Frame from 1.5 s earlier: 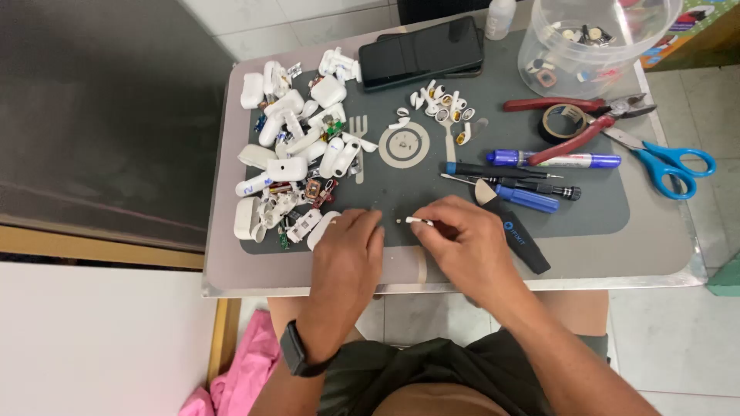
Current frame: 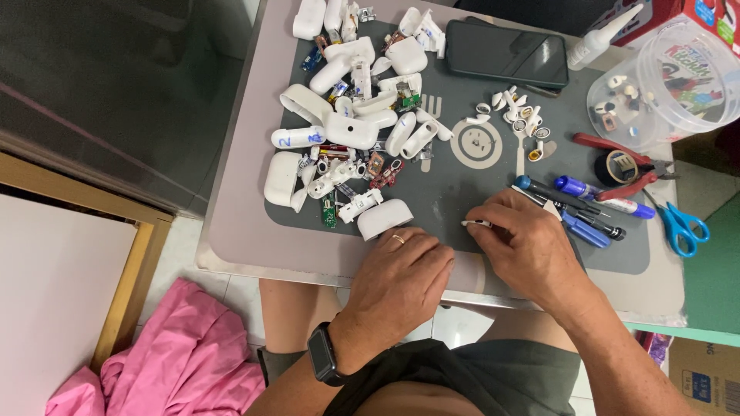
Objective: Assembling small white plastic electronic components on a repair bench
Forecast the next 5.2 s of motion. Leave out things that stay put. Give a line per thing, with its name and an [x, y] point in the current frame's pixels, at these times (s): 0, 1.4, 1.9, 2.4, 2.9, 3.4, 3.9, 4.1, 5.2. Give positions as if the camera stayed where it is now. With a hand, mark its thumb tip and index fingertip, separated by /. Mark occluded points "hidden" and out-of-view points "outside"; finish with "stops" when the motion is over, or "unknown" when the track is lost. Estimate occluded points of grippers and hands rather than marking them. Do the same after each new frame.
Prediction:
white earbud: [479, 223] [475, 215] [515, 217] [554, 234] [583, 244] [569, 244] [571, 244] [570, 243] [557, 236]
tiny earbud stem cap: [464, 223] [464, 223] hidden hidden hidden hidden hidden hidden [523, 220]
left hand: [447, 251]/[438, 269] [442, 251]/[442, 259] [475, 226]/[466, 218] [467, 226]/[462, 233] [540, 238]/[550, 245] [534, 215]/[537, 208] [546, 224]/[546, 211] [554, 234]/[553, 218] [515, 226]/[515, 203]
right hand: [474, 224]/[467, 221] [471, 214]/[467, 221] [523, 216]/[513, 212] [568, 224]/[544, 222] [594, 233]/[566, 242] [581, 234]/[558, 233] [584, 235]/[560, 238] [584, 235]/[562, 238] [566, 237]/[548, 230]

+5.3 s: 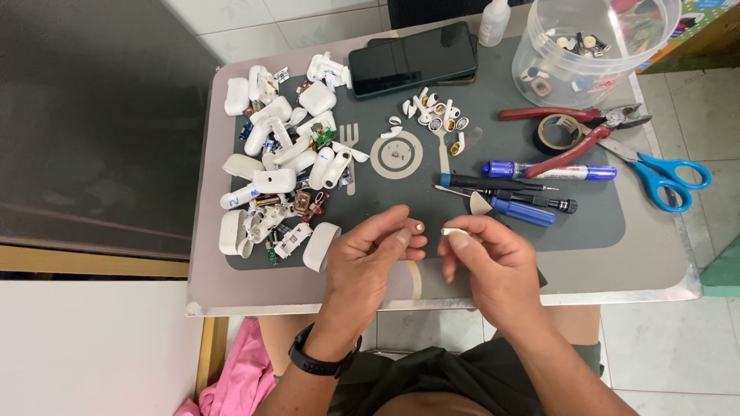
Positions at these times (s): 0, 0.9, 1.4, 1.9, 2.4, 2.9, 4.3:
white earbud: [454, 232] [526, 258] [516, 263] [519, 260] [504, 251] [499, 254] [481, 252]
tiny earbud stem cap: [419, 226] [449, 195] hidden hidden hidden [432, 224] [437, 232]
left hand: [406, 236]/[407, 210] [419, 234]/[426, 220] [455, 195]/[443, 211] [458, 215]/[464, 221] [443, 231]/[454, 220] [420, 220]/[435, 214] [425, 229]/[438, 223]
right hand: [453, 235]/[446, 226] [537, 255]/[518, 245] [524, 254]/[500, 265] [532, 251]/[503, 255] [517, 242]/[492, 244] [512, 246]/[487, 247] [492, 250]/[470, 246]

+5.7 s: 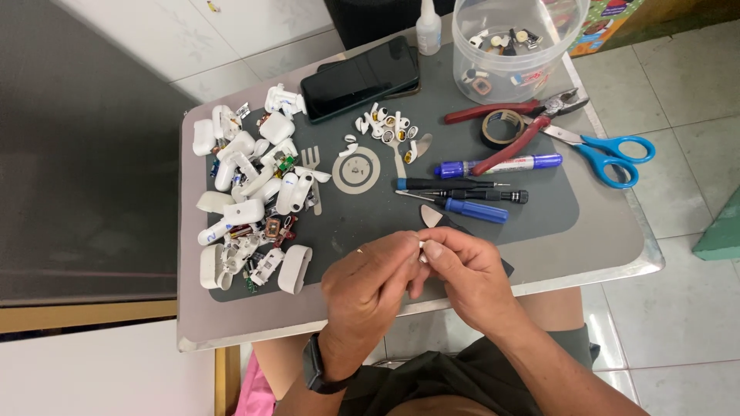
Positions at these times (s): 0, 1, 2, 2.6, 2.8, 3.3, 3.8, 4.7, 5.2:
white earbud: [422, 251] [427, 248] [430, 245] [435, 241] [435, 240] [414, 235] [408, 249] stops
left hand: [408, 251]/[414, 244] [417, 249]/[419, 234] [420, 242]/[426, 228] [420, 236]/[424, 227] [421, 235]/[427, 230] [402, 238]/[404, 219] [398, 250]/[401, 235] [400, 247]/[402, 231] [397, 252]/[397, 232]
right hand: [429, 248]/[406, 248] [434, 240]/[409, 245] [436, 230]/[430, 272] [442, 221]/[433, 268] [441, 222]/[430, 267] [421, 241]/[400, 225] [417, 251]/[388, 240] [416, 251]/[398, 238] [408, 262]/[395, 240]

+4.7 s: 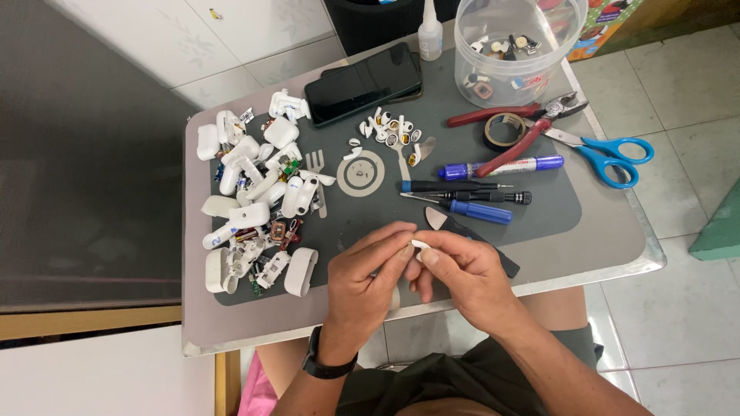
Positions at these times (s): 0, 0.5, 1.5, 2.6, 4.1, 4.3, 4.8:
right hand: [424, 252]/[406, 239] [417, 263]/[403, 241] [413, 258]/[403, 249] [412, 254]/[397, 249] [419, 251]/[398, 251] [415, 253]/[396, 253] [415, 253]/[402, 242]

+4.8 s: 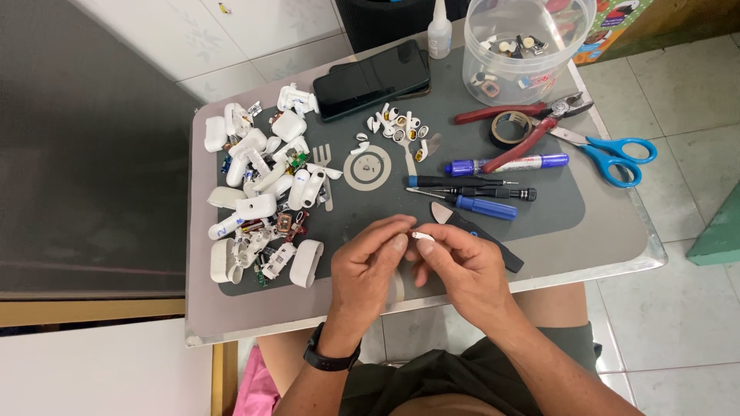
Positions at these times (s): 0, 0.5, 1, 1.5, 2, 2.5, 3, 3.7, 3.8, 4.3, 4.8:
white earbud: [422, 237] [420, 237] [425, 242] [429, 245] [425, 215] [434, 168] [449, 170] [421, 219] [424, 224] [416, 227] [423, 237]
left hand: [403, 236]/[408, 221] [409, 246]/[413, 226] [426, 261]/[422, 218] [432, 255]/[429, 228] [429, 250]/[428, 227] [408, 221]/[402, 199] [444, 162]/[437, 164] [417, 218]/[426, 206] [419, 223]/[428, 216] [413, 230]/[421, 216] [416, 245]/[422, 229]
right hand: [422, 244]/[409, 234] [426, 243]/[410, 252] [431, 233]/[413, 262] [436, 231]/[419, 263] [434, 240]/[420, 277] [427, 252]/[414, 270] [433, 256]/[417, 269] [427, 238]/[427, 209] [424, 240]/[422, 216] [427, 238]/[418, 213] [423, 249]/[420, 221]

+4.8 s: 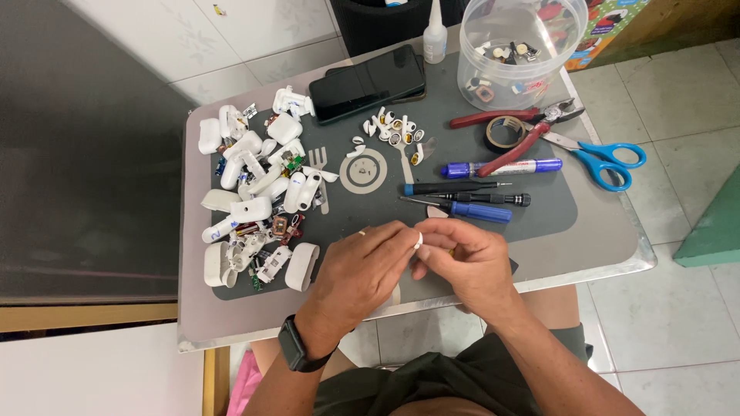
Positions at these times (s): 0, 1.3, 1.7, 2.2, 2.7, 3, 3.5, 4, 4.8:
white earbud: [419, 240] [399, 252] [394, 248] [396, 250] stops
left hand: [411, 248]/[417, 233] [391, 263]/[395, 245] [387, 261]/[387, 239] [392, 260]/[394, 234] [393, 262]/[395, 242] stops
right hand: [418, 252]/[415, 225] [411, 261]/[396, 254] [408, 256]/[392, 243] [420, 260]/[394, 245] [560, 6]/outside [523, 32]/[490, 38] [498, 60]/[479, 71] [492, 45]/[467, 50] [487, 47]/[469, 45]

